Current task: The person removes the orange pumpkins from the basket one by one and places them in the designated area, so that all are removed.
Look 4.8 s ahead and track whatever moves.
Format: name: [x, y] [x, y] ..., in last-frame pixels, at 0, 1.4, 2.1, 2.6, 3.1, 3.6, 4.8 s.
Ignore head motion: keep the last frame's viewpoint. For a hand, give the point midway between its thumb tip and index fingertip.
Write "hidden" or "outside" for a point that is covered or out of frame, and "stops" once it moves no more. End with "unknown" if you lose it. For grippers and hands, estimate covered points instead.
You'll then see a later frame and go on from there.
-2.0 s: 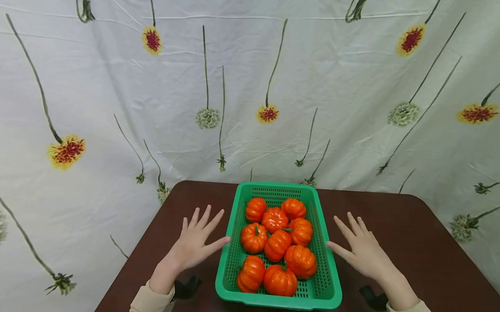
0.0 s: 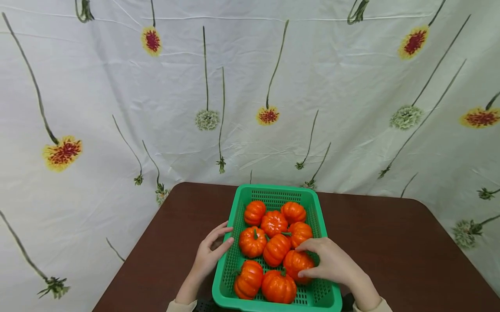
small orange pumpkin: [298, 266] [302, 256] [325, 234] [341, 221] [344, 227] [344, 233] [335, 221]
right hand: [286, 263] [293, 252] [320, 231] [335, 222] [336, 227] [334, 234] [325, 225]

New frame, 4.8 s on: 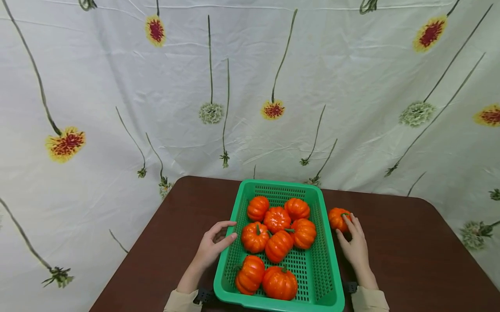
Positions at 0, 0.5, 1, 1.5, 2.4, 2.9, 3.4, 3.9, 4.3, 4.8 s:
small orange pumpkin: [303, 233] [303, 233] [303, 233] [303, 233] [303, 235] [303, 234] [303, 235] [305, 233] [311, 214] [333, 201]
right hand: [329, 222] [333, 216] [315, 213] [295, 225] [291, 227] [292, 227] [292, 228] [295, 224] [309, 206] [335, 200]

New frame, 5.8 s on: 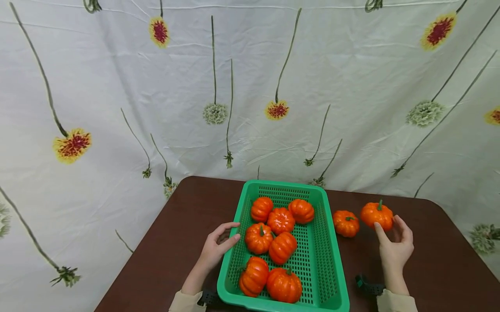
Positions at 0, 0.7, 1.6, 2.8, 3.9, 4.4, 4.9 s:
small orange pumpkin: [377, 217] [376, 228] [375, 226] [375, 230] stops
right hand: [375, 218] [376, 227] [376, 227] [344, 199] [270, 218] [266, 231] [268, 240]

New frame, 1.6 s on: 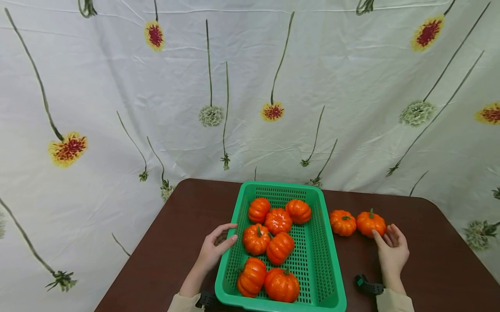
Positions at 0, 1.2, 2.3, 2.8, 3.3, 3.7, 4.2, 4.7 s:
small orange pumpkin: [280, 248] [280, 248] [280, 248] [280, 248] [279, 249] [280, 247] [283, 229] [299, 210]
right hand: [372, 226] [340, 198] [267, 219] [263, 231] [266, 241] [267, 241] [272, 224] [291, 207]

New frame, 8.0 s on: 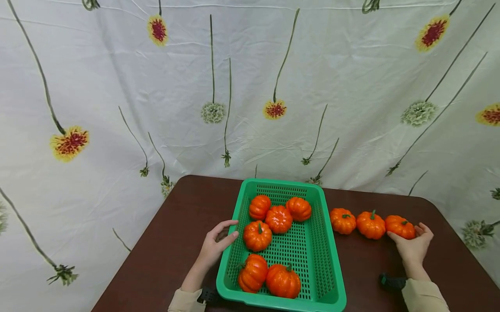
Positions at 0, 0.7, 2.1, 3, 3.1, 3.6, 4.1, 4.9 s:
small orange pumpkin: [283, 282] [283, 282] [283, 282] [283, 282] [282, 282] [284, 281] [286, 273] [302, 242]
right hand: [396, 227] [377, 203] [288, 241] [273, 269] [273, 270] [273, 271] [276, 267] [292, 239]

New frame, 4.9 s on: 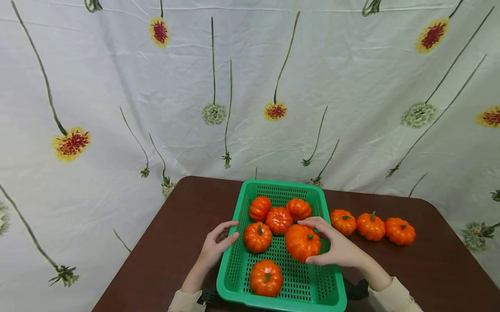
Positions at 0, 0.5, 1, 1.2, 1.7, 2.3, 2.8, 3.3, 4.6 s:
small orange pumpkin: [302, 243] [325, 234] [353, 229] [358, 232] [355, 243] [350, 248] stops
right hand: [292, 240] [317, 228] [344, 225] [349, 228] [346, 238] [340, 242] [338, 242] [349, 230] [272, 237]

